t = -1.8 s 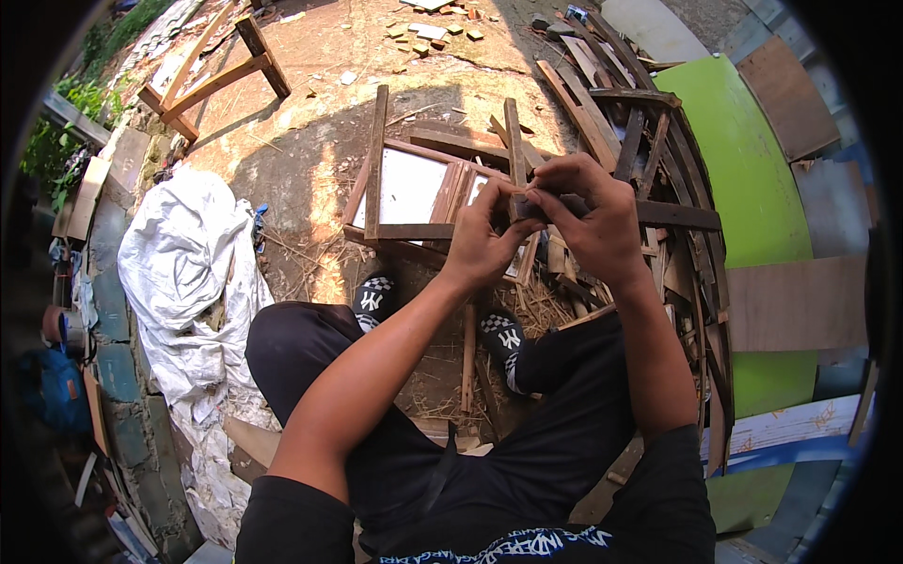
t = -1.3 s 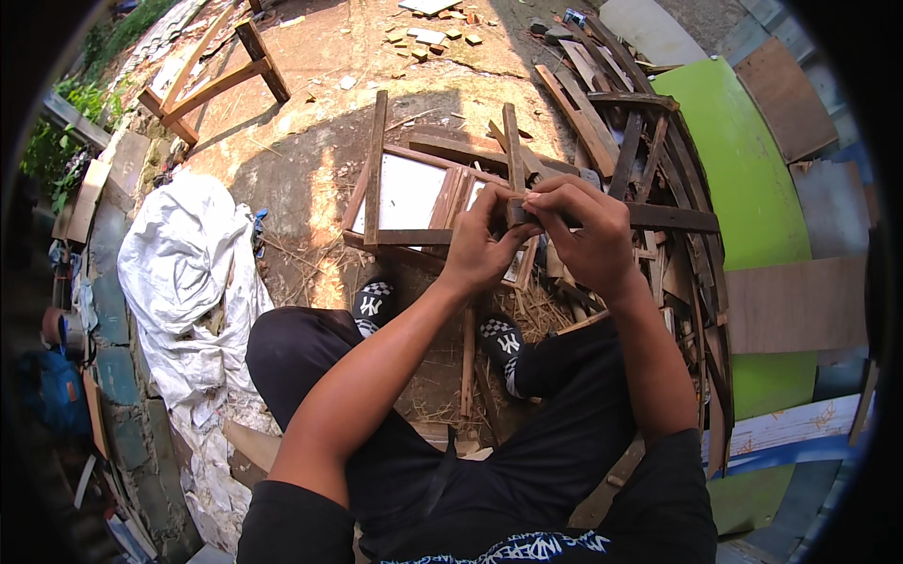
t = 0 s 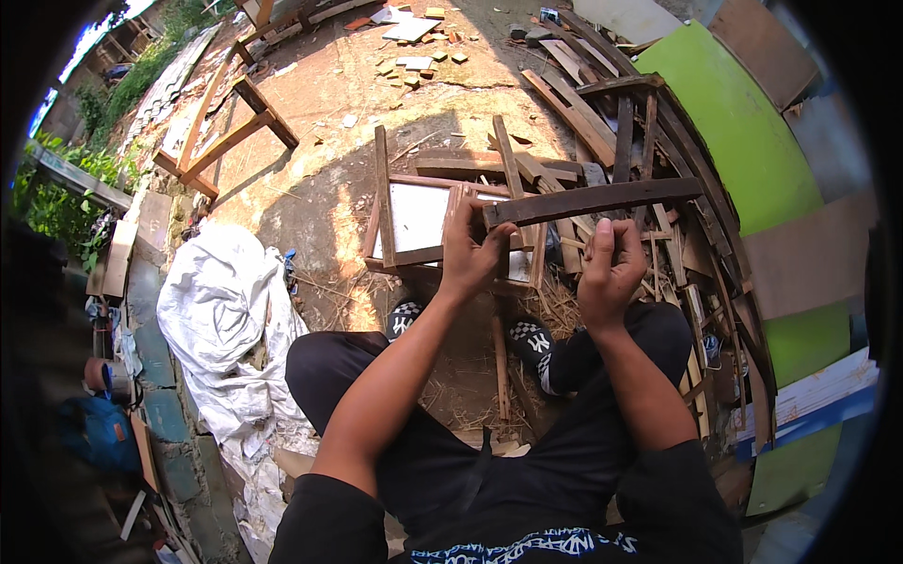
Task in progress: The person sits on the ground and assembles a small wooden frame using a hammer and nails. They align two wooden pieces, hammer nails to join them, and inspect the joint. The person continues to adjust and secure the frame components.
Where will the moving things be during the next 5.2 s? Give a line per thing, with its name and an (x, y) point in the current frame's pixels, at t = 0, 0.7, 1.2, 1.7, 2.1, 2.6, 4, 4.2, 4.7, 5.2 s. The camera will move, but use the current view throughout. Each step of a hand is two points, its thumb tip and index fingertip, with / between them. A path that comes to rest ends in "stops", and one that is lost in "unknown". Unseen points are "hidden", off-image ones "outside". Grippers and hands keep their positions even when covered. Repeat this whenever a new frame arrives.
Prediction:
long dark wooden slat: (595, 199) (570, 159) (574, 145) (543, 142) (476, 109) (338, 126) hidden (319, 118) (260, 253) (269, 201)
shorter brown wooden slat: hidden (488, 248) (480, 245) (450, 246) (474, 230) (546, 211) (558, 216) (560, 218) (557, 252) (548, 262)
left hand: (516, 224)/(494, 214) (467, 215)/(458, 211) (460, 212)/(463, 187) (424, 228)/(427, 207) (401, 224)/(401, 205) (412, 204)/(401, 179) unknown
right hand: (593, 222)/(586, 235) (502, 181)/(504, 180) (473, 184)/(482, 177) (452, 254)/(456, 231) (475, 244)/(463, 219) (540, 223)/(520, 199) (547, 233)/(523, 202) (547, 236)/(523, 206) (541, 259)/(523, 233) (530, 273)/(513, 245)

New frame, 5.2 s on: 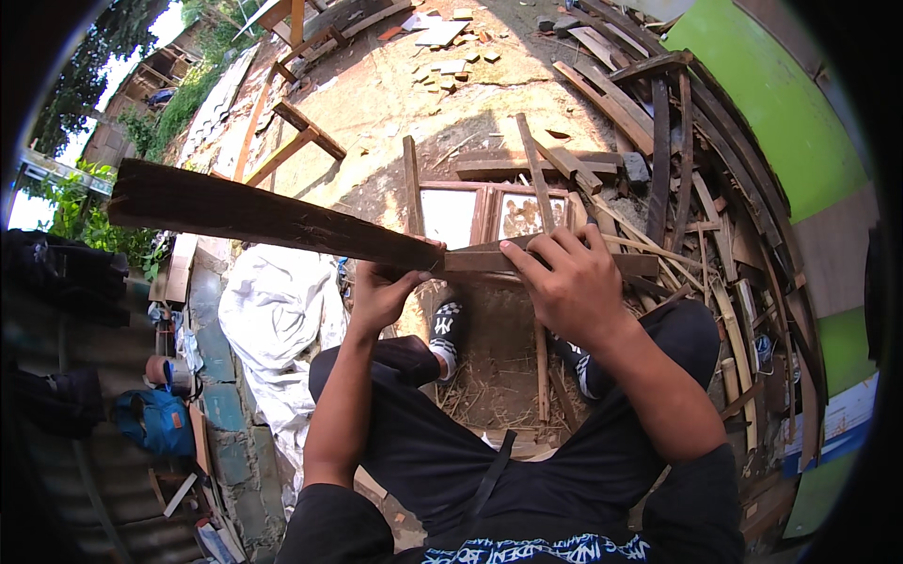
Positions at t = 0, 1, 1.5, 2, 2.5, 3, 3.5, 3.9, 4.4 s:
long dark wooden slat: (289, 223) (408, 141) (430, 130) (545, 128) (584, 140) (603, 159) (620, 173) (613, 190) (611, 193)
shorter brown wooden slat: (550, 262) (538, 250) (486, 253) (483, 251) (493, 244) (495, 248) (496, 248) (494, 246) (507, 248)
left hand: (427, 276)/(423, 243) (443, 249)/(438, 226) (434, 234)/(423, 214) (462, 216)/(463, 193) (488, 210)/(481, 197) (491, 215)/(496, 193) (498, 219)/(505, 193) (489, 247)/(465, 175) (515, 222)/(505, 197)
right hand: (532, 275)/(512, 247) (527, 261)/(520, 242) (501, 260)/(494, 241) (489, 251)/(479, 232) (502, 241)/(493, 220) (522, 261)/(519, 238) (545, 215)/(515, 182) (551, 209)/(526, 178) (561, 214)/(537, 181)

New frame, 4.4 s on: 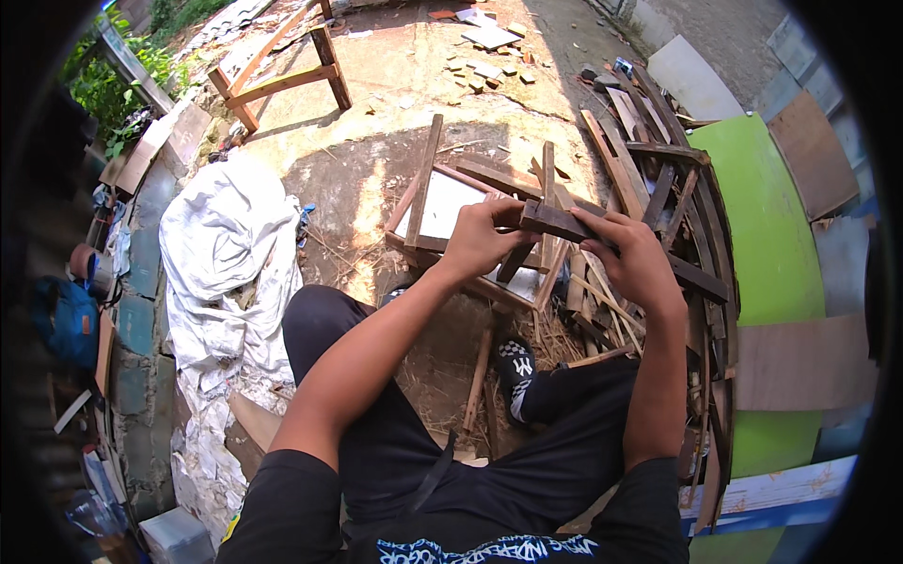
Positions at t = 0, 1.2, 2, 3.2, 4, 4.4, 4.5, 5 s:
left hand: (535, 236)/(532, 210) (527, 232)/(528, 211) (526, 232)/(529, 209) (548, 227)/(541, 193) (535, 207)/(536, 203) stops

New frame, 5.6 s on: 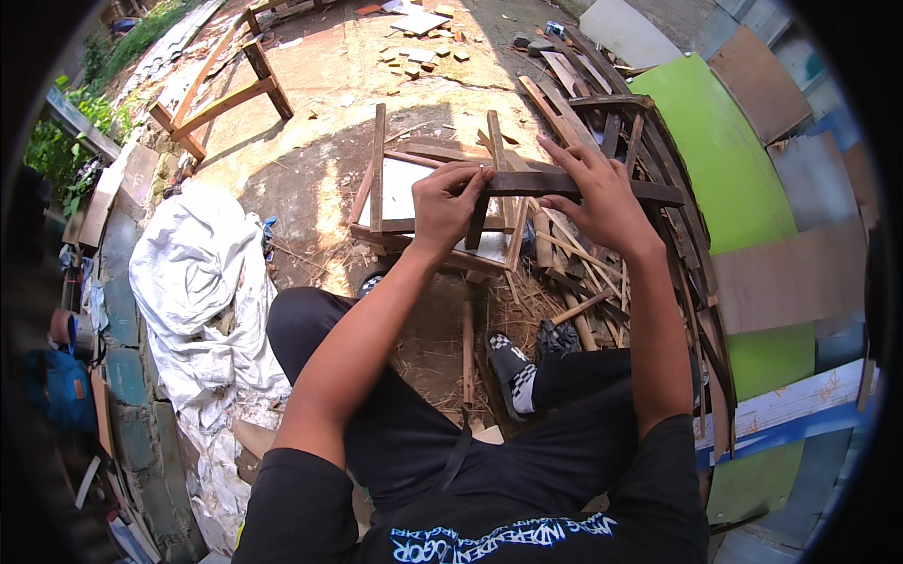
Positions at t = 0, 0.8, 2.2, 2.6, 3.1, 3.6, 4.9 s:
claw hammer with wooden handle: (578, 309) (571, 311) (569, 167) (536, 150) (532, 152) (544, 133) (567, 172)
right hand: (549, 200)/(543, 140) (557, 325)/(560, 310) (584, 193)/(572, 144) (555, 174)/(537, 129) (554, 167)/(532, 119) (558, 165)/(538, 114) (556, 202)/(566, 167)

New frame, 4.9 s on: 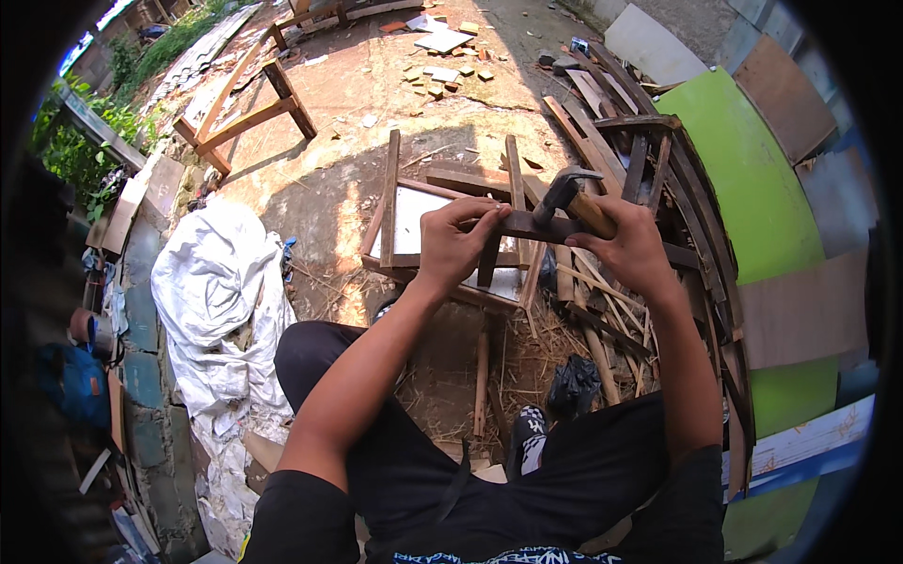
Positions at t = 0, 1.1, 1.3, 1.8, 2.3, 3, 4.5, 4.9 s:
claw hammer with wooden handle: (586, 210) (582, 212) (583, 211) (581, 216) (574, 196) (553, 173) (550, 179) (565, 171)
right hand: (572, 245)/(584, 206) (577, 231)/(592, 219) (581, 228)/(592, 217) (584, 229)/(589, 215) (579, 221)/(579, 194) (558, 202)/(550, 162) (560, 203)/(555, 168) (570, 199)/(567, 164)

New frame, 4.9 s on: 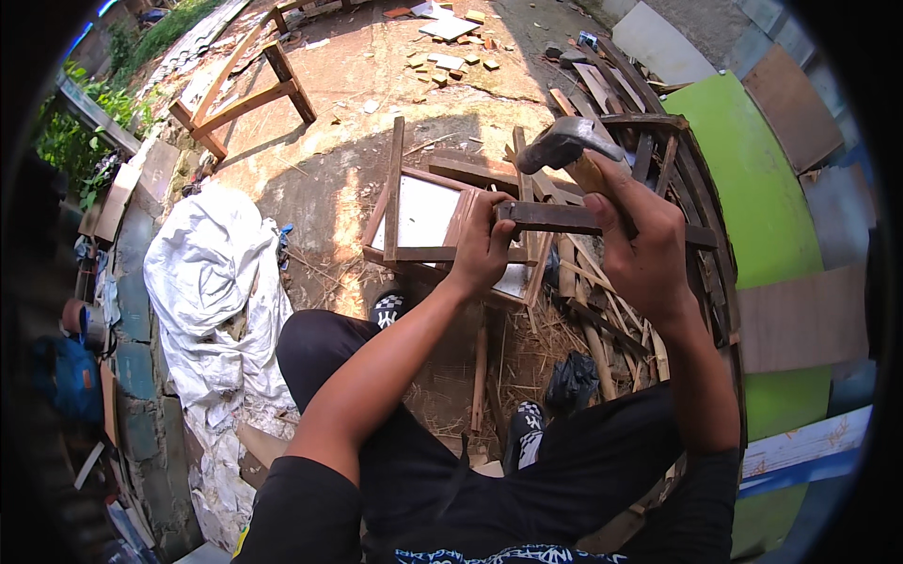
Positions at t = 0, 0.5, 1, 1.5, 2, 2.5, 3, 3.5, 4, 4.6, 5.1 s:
long dark wooden slat: (595, 221) (604, 224) (608, 218) (615, 221) (600, 222) (602, 223) (603, 223) (617, 223) (599, 228) (617, 232) (608, 230)
claw hammer with wooden handle: (587, 172) (618, 167) (564, 195) (550, 202) (584, 183) (629, 176) (616, 194) (556, 209) (587, 181) (559, 211) (622, 172)
right hand: (590, 202)/(589, 164) (602, 193)/(605, 154) (578, 217)/(576, 178) (572, 217)/(569, 175) (593, 204)/(592, 165) (611, 201)/(617, 163) (600, 212)/(603, 178) (569, 227)/(569, 191) (591, 212)/(589, 174) (574, 231)/(570, 203) (600, 204)/(601, 169)

